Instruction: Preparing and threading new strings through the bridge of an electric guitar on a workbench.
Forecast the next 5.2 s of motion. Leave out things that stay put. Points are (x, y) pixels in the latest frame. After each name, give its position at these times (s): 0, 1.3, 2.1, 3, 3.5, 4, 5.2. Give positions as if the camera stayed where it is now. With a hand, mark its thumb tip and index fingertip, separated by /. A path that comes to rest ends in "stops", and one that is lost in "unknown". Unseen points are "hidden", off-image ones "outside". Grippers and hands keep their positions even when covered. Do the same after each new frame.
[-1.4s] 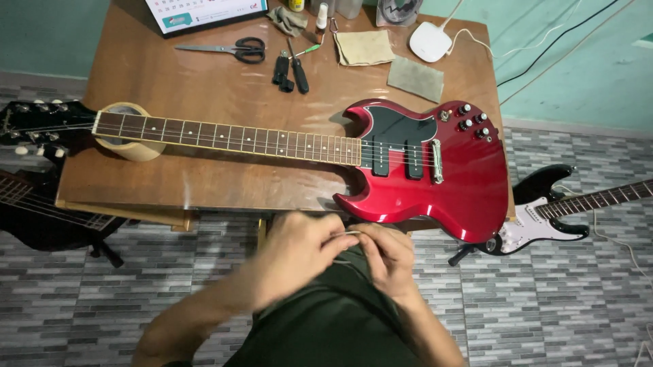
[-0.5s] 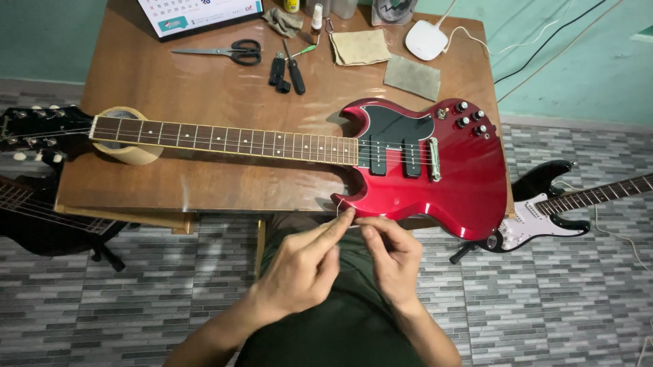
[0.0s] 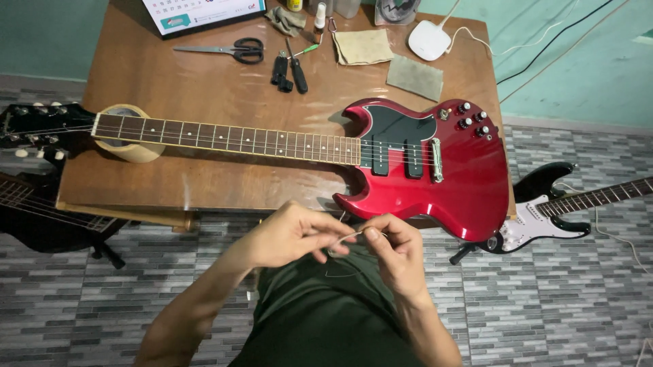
coiled metal guitar string: (347, 243) (341, 243) (343, 232) (342, 224) (346, 228) (341, 238) (343, 214)
left hand: (335, 237)/(354, 230) (334, 230)/(334, 234) (341, 229)/(350, 237) (302, 199)/(301, 222) (329, 203)/(339, 236) (327, 210)/(314, 233) (303, 188)/(306, 215)
right hand: (367, 226)/(358, 228) (341, 239)/(344, 237) (359, 223)/(349, 224) (387, 235)/(380, 237) (374, 213)/(363, 224) (367, 218)/(363, 237) (388, 265)/(371, 262)

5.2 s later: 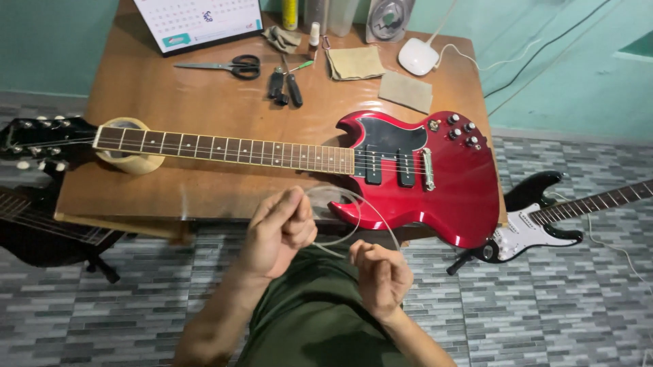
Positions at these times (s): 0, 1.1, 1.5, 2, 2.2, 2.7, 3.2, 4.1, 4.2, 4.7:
coiled metal guitar string: (335, 219) (341, 261) (358, 235) (350, 229) (346, 235) (350, 233) (343, 245) (343, 226) (347, 228) (339, 237)
left hand: (295, 194)/(299, 220) (308, 225)/(320, 247) (342, 224)/(335, 250) (355, 236)/(340, 241) (356, 210)/(342, 240) (346, 233)/(354, 231) (348, 277)/(344, 240) (341, 219)/(337, 215) (344, 231)/(348, 222) (342, 248)/(346, 226)
right hand: (379, 269)/(362, 266) (382, 298)/(375, 271) (380, 227)/(365, 217) (361, 232)/(348, 218) (355, 228)/(344, 218) (356, 227)/(354, 227) (351, 233)/(347, 247) (350, 226)/(341, 229) (352, 226)/(344, 228) (349, 237)/(345, 229)

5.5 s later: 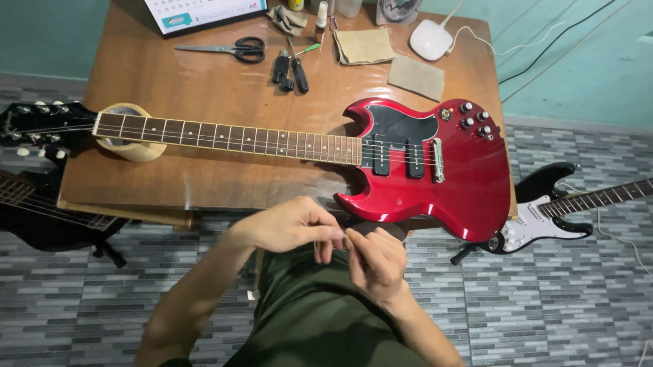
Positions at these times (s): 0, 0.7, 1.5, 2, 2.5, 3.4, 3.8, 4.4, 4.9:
coiled metal guitar string: (344, 243) (343, 255) (358, 245) (350, 232) (352, 231) (345, 237) (346, 230) stops
left hand: (339, 234)/(336, 254) (356, 240)/(355, 231) (348, 242)/(367, 232) (357, 239)/(358, 227) (343, 222)/(348, 213) (340, 213)/(347, 234) (352, 227)/(352, 229) (348, 226)/(353, 222) (347, 235)/(357, 234)
right hand: (348, 240)/(344, 236) (372, 243)/(367, 251) (379, 230)/(376, 228) (368, 218)/(368, 217) (361, 218)/(363, 215) (349, 232)/(348, 232) (350, 231)/(350, 226) (360, 228)/(352, 227) (356, 230)/(353, 239)

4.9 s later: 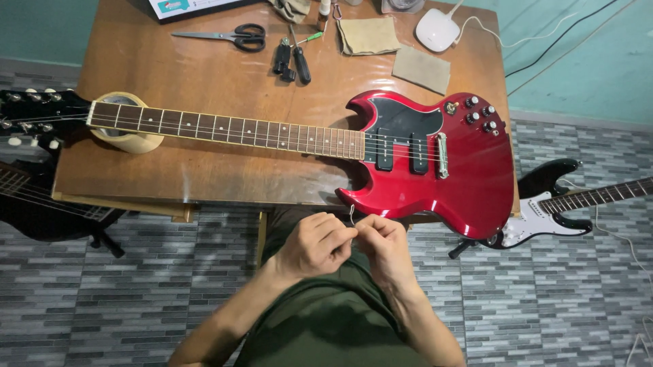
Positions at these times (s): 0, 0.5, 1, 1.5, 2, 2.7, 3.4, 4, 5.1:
coiled metal guitar string: (353, 226) (349, 227) (352, 231) (354, 234) (352, 240) (344, 241) (318, 219) (319, 221) (334, 212)
left hand: (350, 232)/(360, 231) (349, 222)/(347, 223) (349, 214)/(354, 216) (355, 230)/(357, 222) (357, 234)/(360, 234) (344, 228)/(348, 207) (304, 192)/(311, 207) (309, 207)/(314, 208) (311, 208)/(323, 213)
right hand: (358, 226)/(355, 235) (361, 226)/(356, 233) (357, 222)/(351, 225) (363, 224)/(360, 231) (359, 229)/(355, 230) (361, 229)/(355, 234) (338, 217)/(329, 209) (329, 220)/(321, 214) (343, 216)/(341, 211)

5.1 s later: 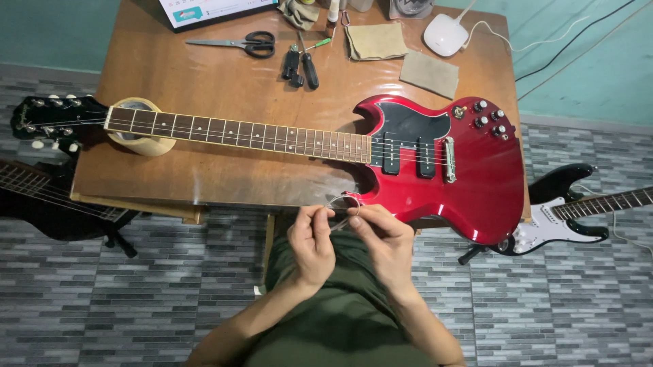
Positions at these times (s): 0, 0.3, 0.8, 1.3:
left hand: (318, 211)/(330, 215) (323, 214)/(337, 222) (303, 197)/(317, 205) (328, 205)/(337, 195)
right hand: (350, 218)/(347, 214) (349, 204)/(353, 206) (351, 213)/(364, 185) (350, 204)/(348, 197)

